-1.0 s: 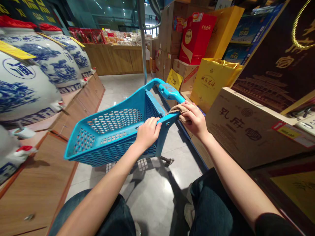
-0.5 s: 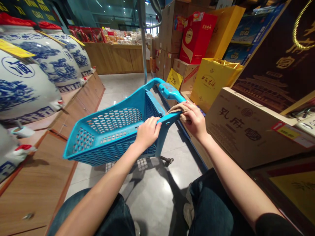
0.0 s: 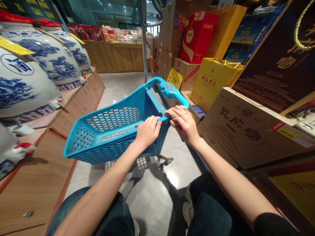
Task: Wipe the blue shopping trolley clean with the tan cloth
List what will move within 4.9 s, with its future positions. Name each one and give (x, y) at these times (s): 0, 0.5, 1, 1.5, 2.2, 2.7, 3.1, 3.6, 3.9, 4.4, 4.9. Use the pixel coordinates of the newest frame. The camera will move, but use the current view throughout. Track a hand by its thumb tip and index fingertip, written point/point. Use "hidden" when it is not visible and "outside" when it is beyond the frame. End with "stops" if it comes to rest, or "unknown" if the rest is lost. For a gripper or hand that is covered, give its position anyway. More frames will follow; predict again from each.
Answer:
tan cloth: (171, 115) (168, 115) (165, 116) (167, 115) (174, 119) (165, 114) (166, 118) (167, 116) (179, 115) (178, 115) (171, 112)
right hand: (173, 121)/(170, 121) (172, 122)/(168, 121) (169, 125)/(166, 125) (172, 122)/(164, 116) (174, 120)/(168, 112) (167, 126)/(160, 121) (170, 123)/(163, 119) (170, 124)/(163, 119) (179, 117)/(174, 111) (179, 118)/(174, 112) (177, 120)/(169, 115)

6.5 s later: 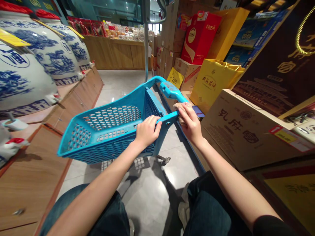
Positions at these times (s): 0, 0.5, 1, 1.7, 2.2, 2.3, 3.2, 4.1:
blue shopping trolley: (127, 126) (128, 124) (130, 121) stops
tan cloth: (181, 111) (173, 113) (176, 113) (171, 113) (172, 112) (168, 114) (166, 114) (175, 113)
left hand: (160, 122)/(160, 120) (157, 122)/(157, 122) (152, 120)/(150, 123) (165, 122)/(163, 109) (166, 126)/(166, 113) (165, 126)/(166, 115) (165, 128)/(167, 117) (163, 130)/(166, 117)
right hand: (182, 118)/(177, 108) (177, 122)/(171, 114) (180, 120)/(173, 111) (173, 123)/(167, 116) (177, 121)/(170, 114) (173, 124)/(166, 119) (170, 126)/(164, 121) (181, 120)/(175, 115)

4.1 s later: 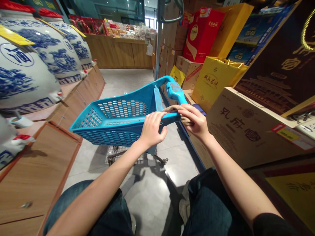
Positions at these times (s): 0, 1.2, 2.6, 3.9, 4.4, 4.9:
blue shopping trolley: (134, 117) (139, 113) (139, 114) stops
tan cloth: (177, 111) (166, 118) (166, 109) (166, 111) stops
right hand: (183, 118)/(176, 113) (162, 140)/(163, 113) (170, 126)/(163, 119) (171, 123)/(164, 114) (171, 122)/(170, 108) (172, 122)/(171, 109)

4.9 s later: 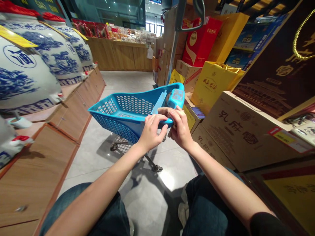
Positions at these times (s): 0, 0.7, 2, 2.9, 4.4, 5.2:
right hand: (171, 124)/(171, 111) (176, 121)/(170, 111) (176, 122)/(170, 112) (175, 124)/(167, 116) (178, 121)/(169, 113) (179, 122)/(170, 112)

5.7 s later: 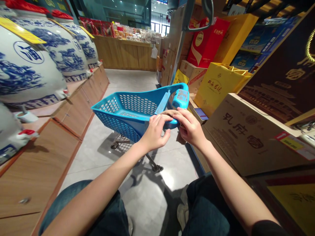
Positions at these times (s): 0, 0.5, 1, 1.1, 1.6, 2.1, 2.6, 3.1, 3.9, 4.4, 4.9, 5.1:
blue shopping trolley: (142, 116) (142, 115) (142, 116) (142, 116) (143, 116) (143, 115) (149, 111) (155, 112) (156, 113) (153, 113) (155, 110) (158, 107)
tan cloth: (172, 115) (173, 111) (175, 103) (174, 108) (174, 114) (171, 113) (169, 108) (177, 102) (172, 111) (171, 113) (174, 105) (170, 107)
left hand: (168, 130)/(173, 122) (168, 130)/(173, 121) (168, 129)/(173, 121) (168, 129)/(172, 121) (168, 128)/(171, 121) (164, 127)/(166, 122) (156, 120)/(158, 119) (164, 121)/(164, 120) (166, 122)/(165, 121) (170, 122)/(165, 120) (171, 119)/(166, 117) (169, 117)/(164, 115)
right hand: (181, 123)/(172, 116) (183, 122)/(174, 113) (184, 119)/(178, 108) (182, 121)/(175, 110) (180, 122)/(172, 114) (179, 123)/(170, 114) (179, 120)/(170, 109) (182, 120)/(177, 106) (179, 122)/(174, 109) (176, 119)/(171, 113) (179, 113)/(175, 105) (176, 115)/(171, 108)

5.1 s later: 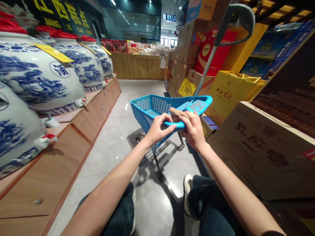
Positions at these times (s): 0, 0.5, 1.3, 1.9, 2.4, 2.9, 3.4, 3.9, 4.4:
tan cloth: (177, 115) (177, 115) (175, 113) (180, 112) (187, 105) (189, 106) (218, 102) (220, 98) (191, 103)
left hand: (176, 126)/(171, 124) (174, 126)/(170, 124) (171, 125)/(167, 122) (171, 123)/(169, 124) (171, 123)/(168, 124) (172, 123)/(170, 125) (174, 124)/(171, 125) (178, 130)/(176, 130) (179, 131)/(176, 131)
right hand: (183, 124)/(178, 117) (182, 124)/(178, 117) (180, 126)/(176, 118) (181, 123)/(180, 116) (185, 119)/(185, 112) (188, 121)/(190, 111) (221, 106)/(223, 102) (230, 96)/(235, 100) (188, 104)/(190, 90)

